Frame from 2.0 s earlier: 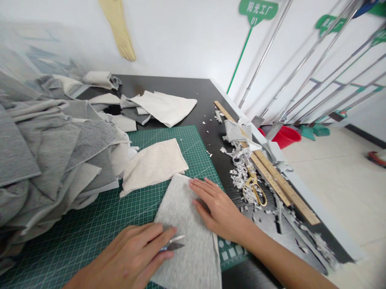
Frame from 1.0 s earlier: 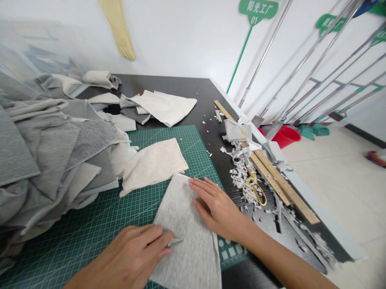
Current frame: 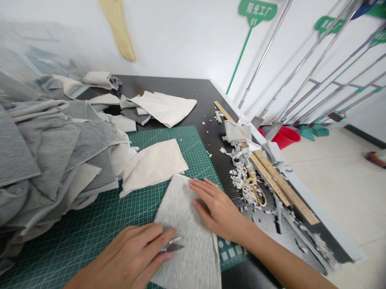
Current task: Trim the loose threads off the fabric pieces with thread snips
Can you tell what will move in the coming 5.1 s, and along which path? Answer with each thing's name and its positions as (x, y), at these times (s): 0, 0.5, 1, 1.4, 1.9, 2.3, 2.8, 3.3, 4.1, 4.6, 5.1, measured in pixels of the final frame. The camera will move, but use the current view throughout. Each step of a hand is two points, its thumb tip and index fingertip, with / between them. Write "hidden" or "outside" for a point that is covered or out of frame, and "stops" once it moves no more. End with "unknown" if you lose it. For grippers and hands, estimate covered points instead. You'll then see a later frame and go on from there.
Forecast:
blue-handled thread snips: (169, 246) (171, 246) (181, 233) (199, 211) (185, 200) (187, 193) (163, 205) (172, 198) (187, 189) (154, 260) (191, 242)
left hand: (165, 253)/(177, 236) (165, 252)/(178, 238) (181, 242)/(190, 224) (195, 208)/(209, 203) (194, 205)/(197, 197) (198, 194)/(201, 187) (167, 209)/(174, 199) unknown
right hand: (196, 202)/(187, 186) (196, 203)/(186, 186) (204, 188)/(194, 176) (219, 172)/(210, 168) (220, 172)/(211, 165) (221, 171)/(213, 164) (220, 172)/(213, 165) (217, 174)/(210, 166) (220, 172)/(213, 164) stops

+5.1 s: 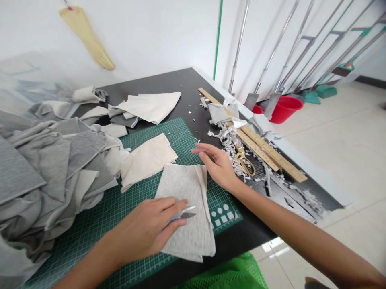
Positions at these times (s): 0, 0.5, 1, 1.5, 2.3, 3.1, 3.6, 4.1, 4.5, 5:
blue-handled thread snips: (181, 214) (168, 175) (152, 184) (174, 228) (161, 186) (170, 219) (178, 207) (171, 201) (173, 198) (174, 192)
left hand: (181, 219)/(188, 205) (168, 180)/(169, 176) (152, 191)/(154, 183) (170, 233)/(179, 216) (166, 189)/(167, 178) (168, 222)/(175, 208) (179, 214)/(186, 196) (174, 205)/(178, 197) (172, 208)/(177, 193) (173, 199)/(174, 189)

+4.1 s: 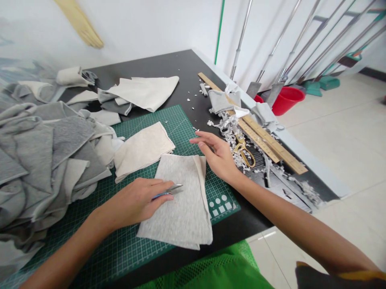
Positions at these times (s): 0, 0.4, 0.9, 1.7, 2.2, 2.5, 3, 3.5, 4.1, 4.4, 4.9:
blue-handled thread snips: (168, 191) (171, 189) (172, 183) (172, 168) (172, 176) (168, 174) (168, 173) (166, 169) (180, 214) (181, 184) (171, 176)
left hand: (172, 196)/(176, 187) (170, 198)/(175, 183) (171, 190)/(172, 179) (173, 177)/(173, 166) (174, 180)/(181, 169) (171, 178)/(174, 171) (169, 179)/(173, 169) (164, 176)/(167, 167) (176, 224)/(183, 211) (180, 193)/(181, 186) (171, 186)/(173, 177)

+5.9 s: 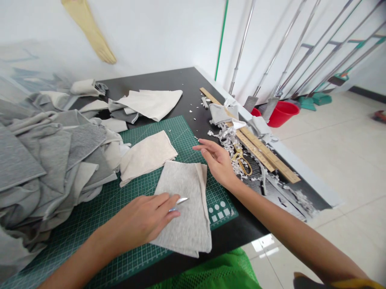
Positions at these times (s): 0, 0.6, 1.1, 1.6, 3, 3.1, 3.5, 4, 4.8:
blue-handled thread snips: (177, 203) (149, 190) (150, 193) (144, 194) hidden hidden (152, 193) (150, 198) (134, 189)
light gray fabric piece: (182, 206) (182, 206) (182, 206) (182, 187) (148, 87) (150, 101) stops
cream fabric piece: (148, 156) (148, 156) (148, 156) (148, 156) (148, 156) (148, 156) (148, 156) (148, 157) (172, 182)
left hand: (175, 213)/(180, 201) (150, 196)/(154, 183) (148, 196)/(155, 185) (139, 199)/(150, 188) (163, 194)/(161, 191) (162, 195)/(159, 193) (150, 201)/(154, 195) (150, 202)/(154, 197) (137, 191)/(143, 177)
right hand: (201, 150)/(197, 142) (201, 150)/(197, 142) (192, 159)/(186, 155) (189, 170)/(181, 163) (132, 60)/(134, 53) (143, 72)/(145, 65) (167, 151)/(154, 141) (169, 158)/(154, 153) (188, 199)/(172, 188)

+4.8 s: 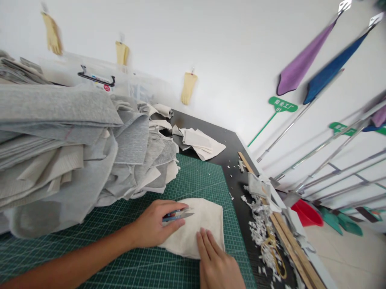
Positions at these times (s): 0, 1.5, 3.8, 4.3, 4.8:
blue-handled thread snips: (177, 215) (189, 216) (190, 218) (191, 227) (191, 229)
cream fabric piece: (196, 227) (198, 248) stops
left hand: (182, 220)/(188, 208) (196, 226)/(196, 214) (193, 227)/(195, 215) (194, 237)/(196, 225) (195, 240)/(197, 227)
right hand: (205, 260)/(194, 234) (215, 210)/(216, 202) stops

